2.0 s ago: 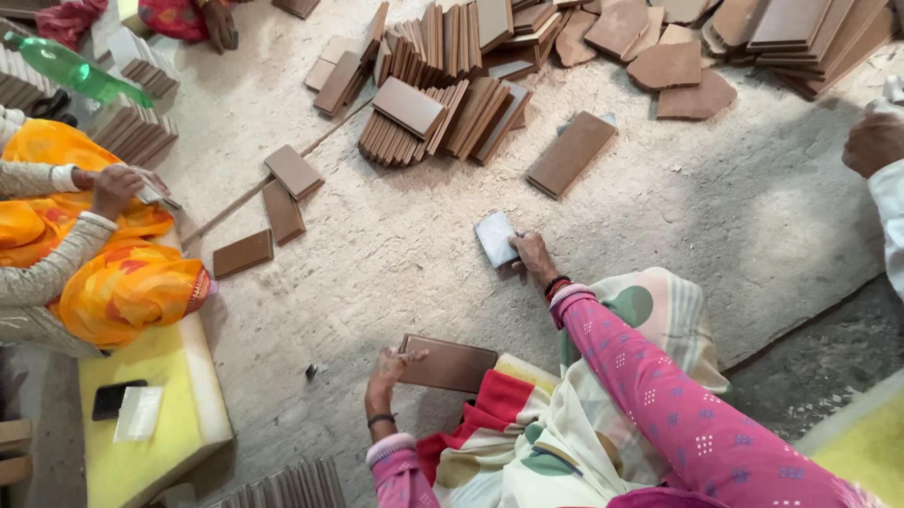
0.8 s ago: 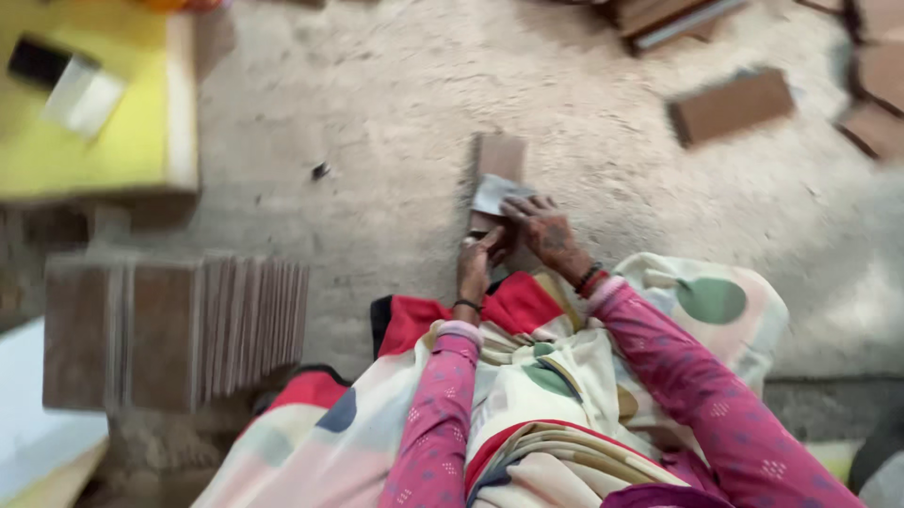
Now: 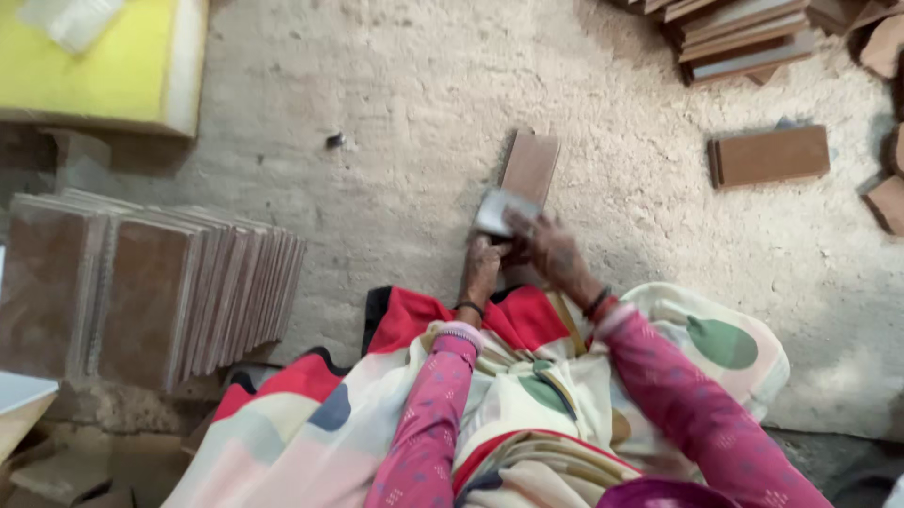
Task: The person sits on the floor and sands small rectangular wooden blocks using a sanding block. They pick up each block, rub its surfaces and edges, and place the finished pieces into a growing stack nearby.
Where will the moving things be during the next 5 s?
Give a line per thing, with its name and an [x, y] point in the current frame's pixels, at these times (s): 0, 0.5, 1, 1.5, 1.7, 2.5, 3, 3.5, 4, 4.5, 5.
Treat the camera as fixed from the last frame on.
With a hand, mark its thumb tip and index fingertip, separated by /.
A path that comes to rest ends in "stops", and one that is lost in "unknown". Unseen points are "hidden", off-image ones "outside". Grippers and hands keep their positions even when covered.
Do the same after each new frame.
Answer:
brown rectangular wooden block: [525, 183] [528, 179] [494, 190] [489, 162] [478, 152] [489, 160] [487, 166] [515, 187] [518, 199] [509, 200] [516, 195]
pale gray sanding pad: [506, 213] [497, 206] [507, 164] [566, 201] [555, 196] [542, 183] [514, 209] [554, 171] [489, 224] [528, 185] [516, 206]
left hand: [515, 232]/[514, 235] [516, 235]/[520, 228] [493, 223]/[493, 224] [478, 188]/[467, 185] [460, 167]/[449, 173] [474, 177]/[461, 161] [485, 188]/[465, 166] [509, 204]/[493, 189] [494, 215]/[491, 212] [491, 221]/[497, 200] [486, 219]/[487, 203]
right hand: [523, 228]/[500, 204] [500, 244]/[492, 203] [514, 182]/[507, 152] [570, 208]/[567, 197] [557, 207]/[557, 199] [538, 182]/[535, 187] [518, 195]/[515, 192] [560, 186]/[554, 147] [511, 230]/[498, 195] [543, 198]/[534, 168] [539, 217]/[524, 184]

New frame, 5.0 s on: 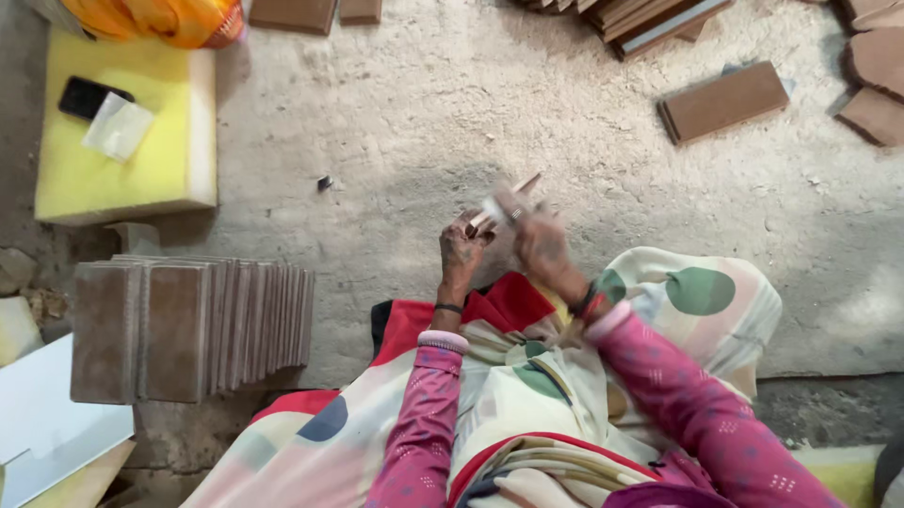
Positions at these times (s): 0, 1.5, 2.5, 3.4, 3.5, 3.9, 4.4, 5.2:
brown rectangular wooden block: [507, 202] [479, 214] [485, 214] [489, 223] [487, 223] [487, 221] [482, 216] [503, 201]
pale gray sanding pad: [501, 209] [545, 191] [533, 185] [480, 210] [485, 208] [487, 202] [533, 179] [477, 231]
left hand: [484, 230]/[482, 216] [472, 231]/[455, 234] [480, 226]/[449, 222] [497, 227]/[479, 220] [495, 226]/[477, 219] [481, 224]/[476, 221] [478, 228]/[468, 229] [489, 223]/[475, 205]
right hand: [524, 214]/[505, 188] [560, 193]/[551, 181] [522, 187]/[529, 185] [479, 188]/[485, 195] [483, 195]/[489, 196] [487, 192]/[490, 195] [536, 177]/[536, 179] [487, 223]/[483, 219]

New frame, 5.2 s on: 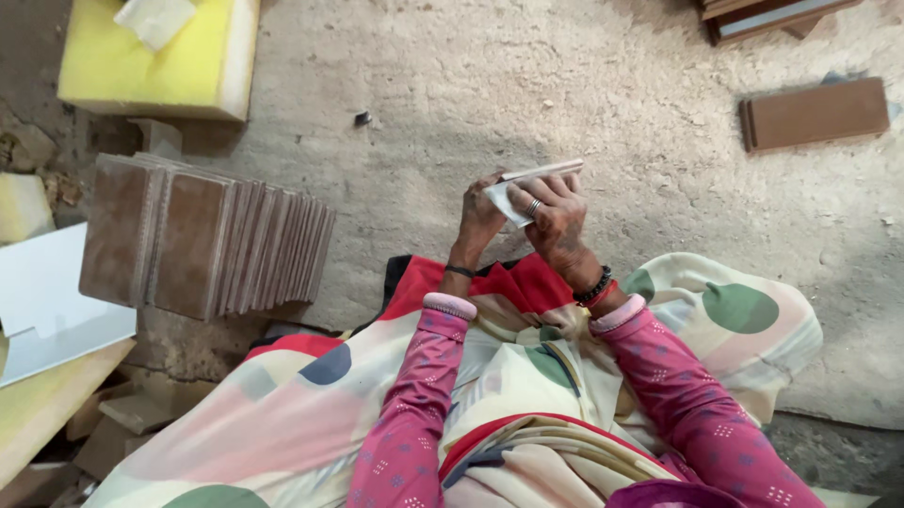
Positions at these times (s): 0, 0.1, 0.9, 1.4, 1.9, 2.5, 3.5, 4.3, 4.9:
brown rectangular wooden block: [541, 175] [540, 175] [498, 201] [516, 206] [535, 184] [527, 179] [516, 174] stops
pale gray sanding pad: [508, 202] [525, 199] [586, 168] [582, 151] [553, 160] [516, 190] [558, 153] [540, 181] [522, 195]
left hand: [521, 195]/[512, 173] [515, 198]/[503, 179] [477, 220]/[478, 200] [519, 215]/[507, 188] [543, 195]/[535, 175] [528, 195]/[522, 178] [518, 196]/[508, 178] [516, 194]/[513, 176] [526, 192]/[525, 177]
right hand: [521, 196]/[518, 190] [535, 192]/[534, 188] [580, 162]/[589, 156] [579, 163]/[582, 154] [572, 171]/[553, 131] [547, 183]/[517, 155] [580, 158]/[555, 136] [532, 176]/[524, 164] [522, 188]/[519, 177]

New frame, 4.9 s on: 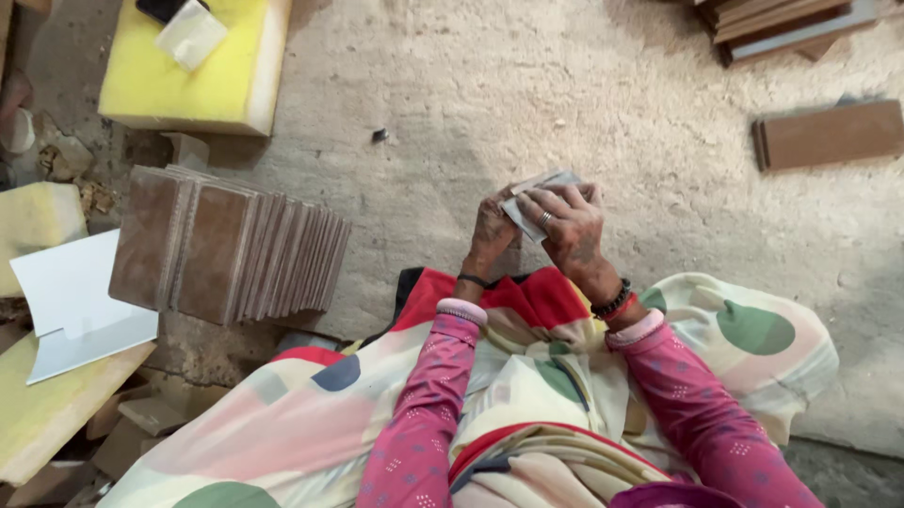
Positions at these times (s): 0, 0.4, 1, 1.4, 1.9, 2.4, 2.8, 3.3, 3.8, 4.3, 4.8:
brown rectangular wooden block: [528, 188] [527, 185] [526, 196] [528, 199] [532, 202] [530, 202] [519, 198] [507, 190] [510, 208] [538, 189] [535, 195]
pale gray sanding pad: [534, 210] [531, 206] [568, 185] [567, 190] [577, 187] [572, 190] [586, 179] [582, 184] [528, 189] [497, 210] [485, 221]
left hand: [538, 207]/[538, 193] [531, 210]/[532, 195] [537, 210]/[516, 197] [536, 219]/[526, 198] [535, 221]/[530, 195] [531, 218]/[524, 194] [519, 210]/[517, 192] [507, 194]/[499, 174] [512, 218]/[501, 194] [512, 217]/[510, 206] [507, 224]/[507, 208]
right hand: [534, 203]/[531, 193] [540, 201]/[529, 190] [569, 176]/[559, 175] [563, 182]/[565, 180] [550, 177]/[566, 182] [552, 178]/[561, 182] [582, 172]/[590, 175] [592, 198]/[589, 184] [549, 212]/[528, 174] [527, 209]/[515, 180] [522, 226]/[506, 194]

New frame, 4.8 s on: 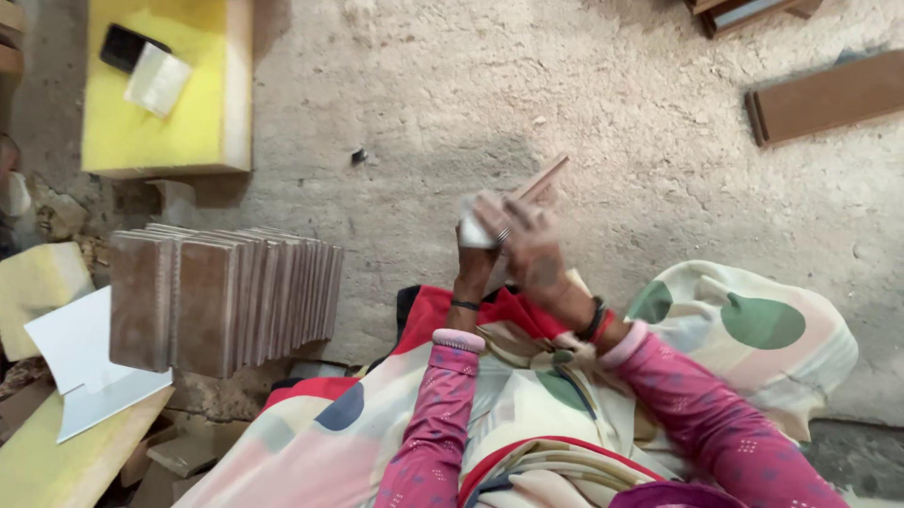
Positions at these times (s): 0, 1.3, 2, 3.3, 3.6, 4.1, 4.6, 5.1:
brown rectangular wooden block: [528, 190] [517, 184] [504, 191] [528, 189] [515, 192] [507, 194] [517, 196] [521, 195]
pale gray sanding pad: [479, 226] [576, 153] [567, 164] [509, 220] [533, 194] [567, 174] stops
left hand: [504, 223]/[502, 207] [505, 217]/[491, 194] [496, 211]/[476, 197] [506, 217]/[492, 192] [504, 213]/[494, 186] [499, 216]/[481, 201] [505, 222]/[488, 189] [507, 223]/[494, 193]
right hand: [517, 226]/[496, 197] [583, 165]/[579, 140] [586, 159]/[572, 158] [521, 211]/[516, 199] [543, 189]/[530, 180] [581, 167]/[567, 164] [549, 168]/[555, 169] [543, 160]/[554, 166]

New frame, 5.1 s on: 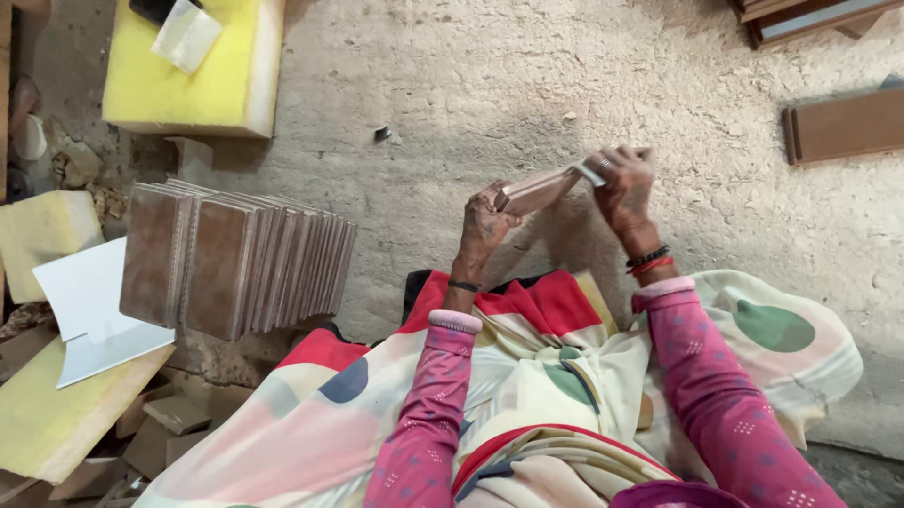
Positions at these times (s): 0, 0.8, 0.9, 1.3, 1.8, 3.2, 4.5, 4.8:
brown rectangular wooden block: [538, 190] [508, 204] [508, 217] [516, 203] [538, 193] [527, 183] [534, 183] [538, 186]
pale gray sanding pad: [589, 174] [595, 157] [598, 144] [578, 160] [546, 178] [522, 201] [567, 178] [542, 202]
left hand: [521, 217]/[511, 186] [486, 222]/[483, 201] [490, 216]/[489, 201] [528, 211]/[514, 191] [549, 193]/[541, 174] [531, 193]/[527, 179] [538, 204]/[540, 182] [552, 202]/[547, 179]
right hand: [566, 157]/[575, 165] [611, 157]/[603, 156] [613, 156]/[606, 149] [588, 167]/[586, 161] [571, 184]/[543, 151] [558, 191]/[521, 171] [579, 163]/[565, 167] [551, 184]/[547, 183]

